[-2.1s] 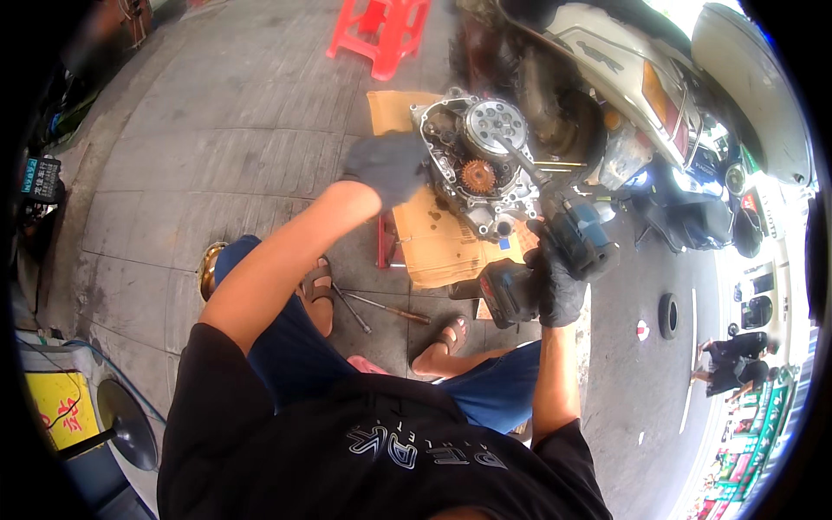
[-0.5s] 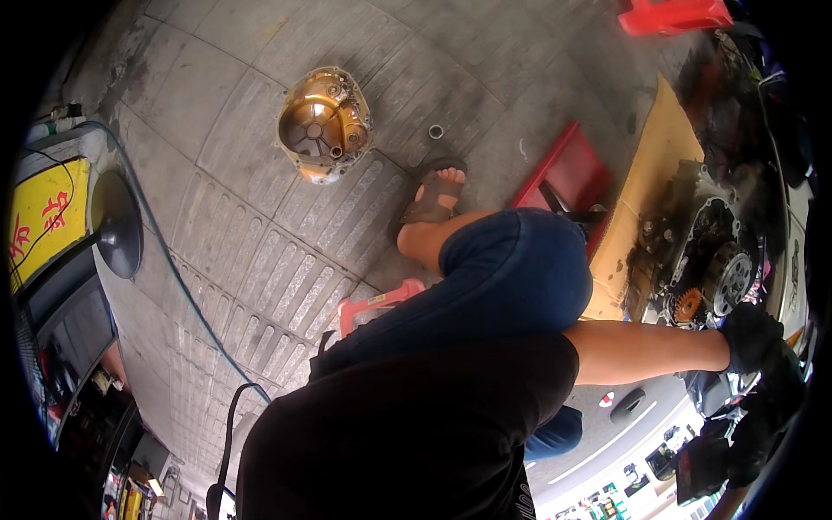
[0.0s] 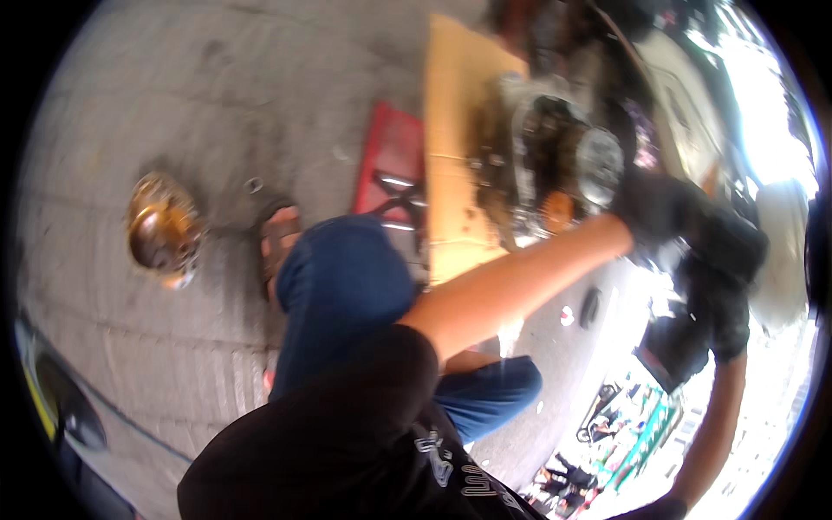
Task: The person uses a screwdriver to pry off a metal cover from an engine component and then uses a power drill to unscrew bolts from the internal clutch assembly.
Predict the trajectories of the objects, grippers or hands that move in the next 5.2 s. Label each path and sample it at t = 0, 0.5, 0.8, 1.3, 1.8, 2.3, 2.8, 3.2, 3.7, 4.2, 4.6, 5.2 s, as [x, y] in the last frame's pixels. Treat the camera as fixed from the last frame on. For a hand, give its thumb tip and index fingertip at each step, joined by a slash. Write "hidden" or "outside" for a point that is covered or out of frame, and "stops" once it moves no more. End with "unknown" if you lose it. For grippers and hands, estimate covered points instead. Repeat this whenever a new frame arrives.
cordless impact wrench: [709, 273] [717, 294] [722, 291] [713, 292] [710, 288] [720, 281] [726, 287] [718, 265] [724, 263] [729, 271] [719, 255] [732, 251]
left hand: [702, 225]/[692, 221] [698, 234]/[690, 217] [704, 235]/[697, 220] [694, 232]/[689, 218] [691, 229]/[686, 218] [697, 224]/[692, 211] [707, 224]/[701, 217] [695, 203]/[689, 196] [703, 204]/[694, 192] [707, 200]/[702, 193] [690, 185]/[684, 177] [700, 185]/[693, 181]
right hand: [702, 284]/[693, 267] [700, 292]/[696, 279] [704, 288]/[699, 276] [701, 282]/[696, 268] [697, 284]/[694, 267] [708, 281]/[702, 262] [709, 286]/[707, 269] [706, 259]/[698, 243] [717, 259]/[707, 244] [721, 259]/[713, 241] [715, 245]/[702, 230] [732, 265]/[716, 233]

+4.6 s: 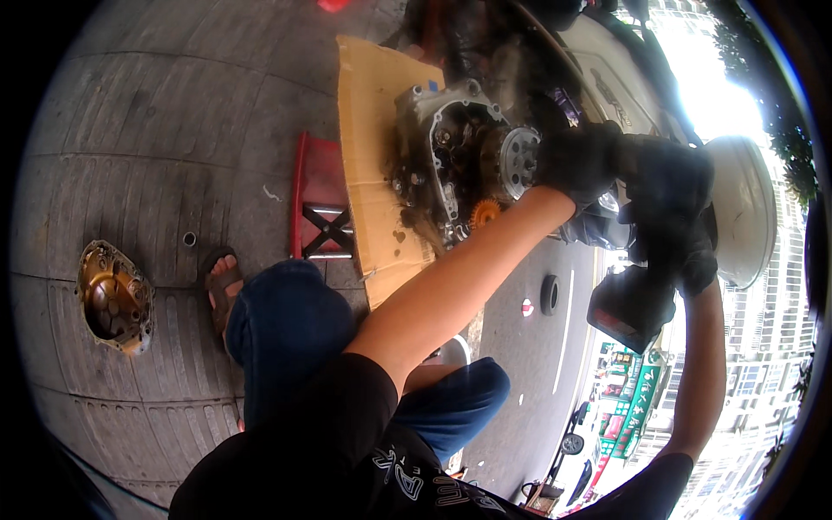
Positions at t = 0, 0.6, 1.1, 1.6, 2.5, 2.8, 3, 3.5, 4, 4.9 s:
cordless impact wrench: [660, 214] [674, 208] [671, 232] [652, 248] [673, 228] [680, 232] [678, 233] [641, 266] [641, 284] [545, 292]
long steel socket bit: hidden hidden hidden hidden hidden hidden hidden [558, 178] [582, 198] [536, 189]
left hand: [616, 150]/[607, 144] [627, 148]/[618, 146] [623, 173]/[618, 168] [612, 182]/[605, 172] [629, 165]/[614, 165] [632, 170]/[622, 168] [630, 175]/[623, 171] [522, 173]/[515, 147] [512, 164]/[506, 145] [506, 161]/[506, 148]
right hand: [654, 207]/[637, 193] [677, 224]/[653, 194] [652, 231]/[642, 213] [626, 248]/[621, 234] [662, 241]/[657, 214] [660, 241]/[658, 220] [659, 241]/[654, 218] [632, 266]/[628, 240] [624, 279]/[625, 247] [558, 289]/[538, 265]

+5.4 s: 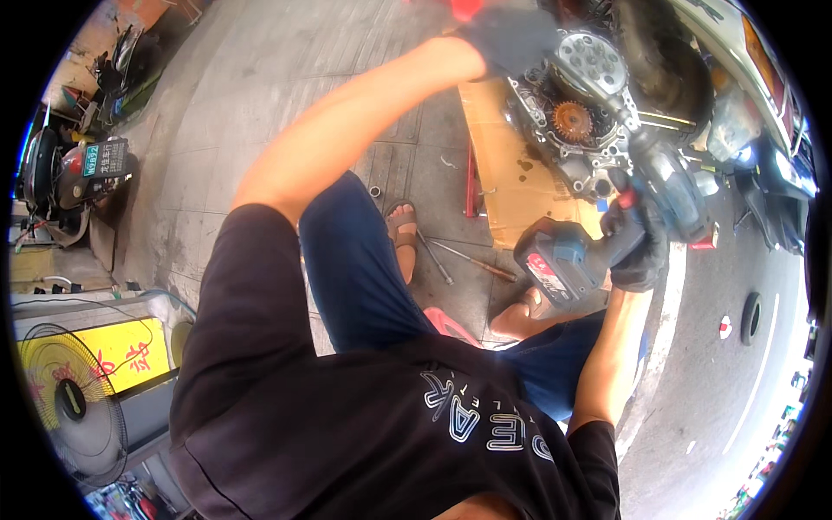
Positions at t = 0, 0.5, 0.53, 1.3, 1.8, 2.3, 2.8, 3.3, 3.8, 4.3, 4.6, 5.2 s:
cordless impact wrench: [637, 218] [469, 215] [461, 216] [430, 220] [468, 208] [702, 226] [736, 129] [693, 32] [714, 48] [731, 169] [725, 223] [645, 227]
long steel socket bit: [601, 96] [399, 139] [394, 145] [363, 186] [362, 153] [647, 87] [624, 68] [581, 43] [595, 43] [630, 77] [641, 98] [604, 95]
left hand: [548, 51]/[557, 47] [366, 119]/[366, 115] [362, 127]/[363, 125] [308, 190]/[307, 189] [323, 152]/[326, 142] [609, 85]/[636, 66] [609, 97]/[631, 73] [601, 91]/[614, 64] [608, 85]/[614, 65] [603, 77]/[608, 76] [594, 74]/[605, 68] [552, 9]/[562, 23]
right hand: [651, 207]/[627, 175] [449, 209]/[450, 191] [439, 212]/[441, 195] [429, 218]/[418, 208] [459, 220]/[458, 190] [682, 200]/[690, 174] [709, 122]/[705, 104] [658, 42]/[658, 38] [681, 64]/[683, 61] [705, 160]/[702, 150] [709, 208]/[702, 194] [649, 220]/[635, 194]

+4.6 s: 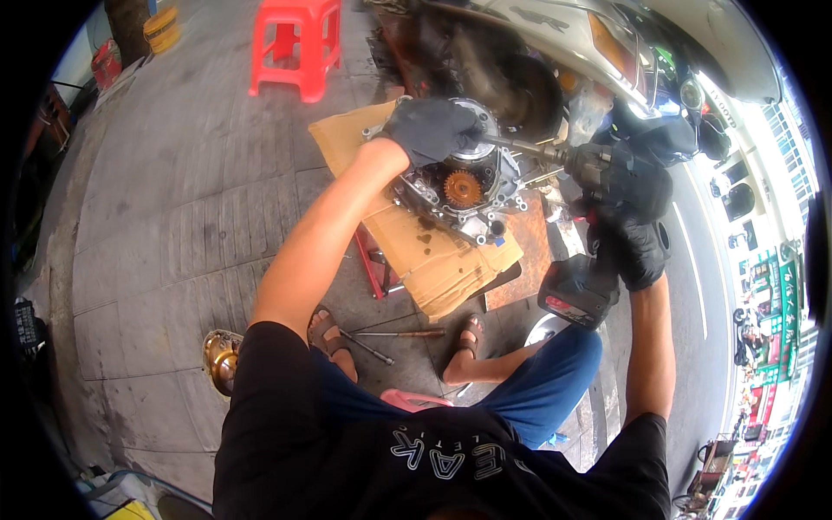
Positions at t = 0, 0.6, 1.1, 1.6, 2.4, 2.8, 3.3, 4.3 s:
cordless impact wrench: [611, 211] [544, 243] [570, 189] [522, 51] [570, 82] [593, 133] [584, 202] [587, 174]
long steel socket bit: [511, 144] [476, 152] [484, 120] [433, 94] [443, 94] [477, 98] [502, 122] [490, 112]
left hand: [462, 137]/[469, 126] [421, 92]/[430, 102] [463, 126]/[469, 111] [454, 129]/[457, 112] [459, 122]/[453, 106] [463, 115]/[459, 107] [447, 121]/[456, 109] [457, 117]/[471, 108]
right hand: [596, 209]/[583, 197] [547, 237]/[525, 221] [561, 183]/[550, 176] [485, 72]/[470, 65] [531, 104]/[522, 87] [566, 132]/[561, 116] [589, 193]/[567, 183] [582, 166]/[570, 154]

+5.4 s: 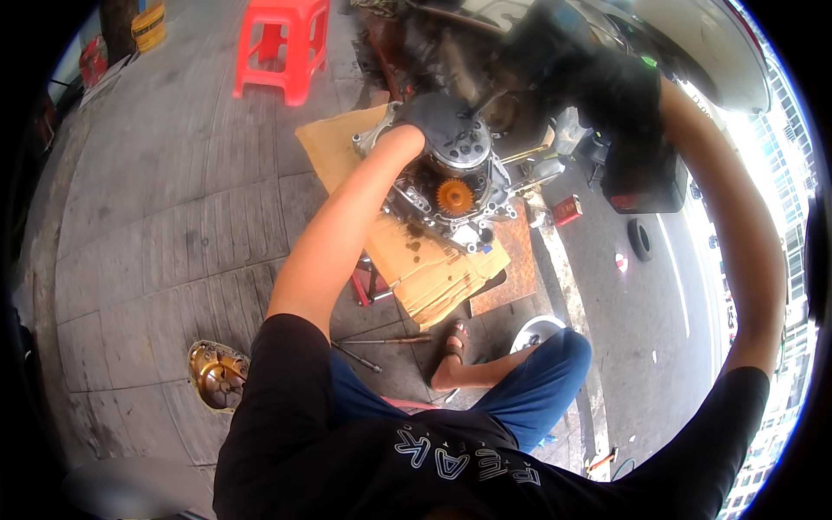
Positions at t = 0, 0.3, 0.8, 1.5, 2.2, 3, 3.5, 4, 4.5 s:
cordless impact wrench: [585, 81] [605, 120] [596, 205] [558, 234] [590, 254] [594, 269] [579, 273] [596, 299] [562, 296]
long steel socket bit: [484, 101] [493, 110] [514, 138] [455, 259] [402, 357] stops
left hand: [472, 128]/[465, 115] [474, 130]/[469, 115] [466, 125]/[472, 117] [463, 121]/[458, 107] [456, 101]/[446, 107] [229, 357]/[223, 357] [230, 258]/[223, 260] [368, 370]/[359, 364] [370, 373]/[358, 365]
right hand: [555, 92]/[549, 86] [578, 130]/[570, 121] [593, 196]/[579, 188] [561, 219]/[545, 210] [601, 242]/[584, 226] [609, 249]/[600, 231] [591, 257]/[580, 242] [606, 291]/[582, 282] [547, 301]/[549, 283]

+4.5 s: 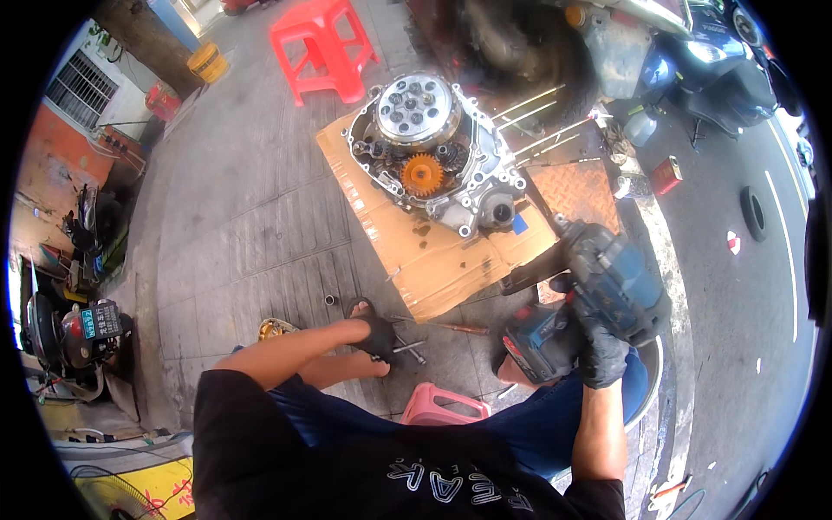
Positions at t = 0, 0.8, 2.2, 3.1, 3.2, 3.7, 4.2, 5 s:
cordless impact wrench: [598, 296] [573, 314] outside [612, 156] [599, 174] [590, 202] [486, 315] [488, 363]
long steel socket bit: [408, 346] [445, 191] [314, 139] [445, 103] [441, 102] [470, 106] [401, 256] [441, 345]
left hand: [391, 359]/[385, 349] [468, 208]/[497, 230] [375, 35]/[376, 13] [482, 92]/[481, 95] [442, 90]/[445, 84] [439, 92]/[447, 84] [294, 226]/[293, 217] [283, 339]/[277, 332]
right hand: [571, 302]/[583, 276] [541, 325]/[556, 293] [372, 22]/[394, 6] [571, 146]/[580, 137] [564, 157]/[566, 144] [556, 191]/[558, 164] [478, 321]/[472, 308] [481, 350]/[476, 354]

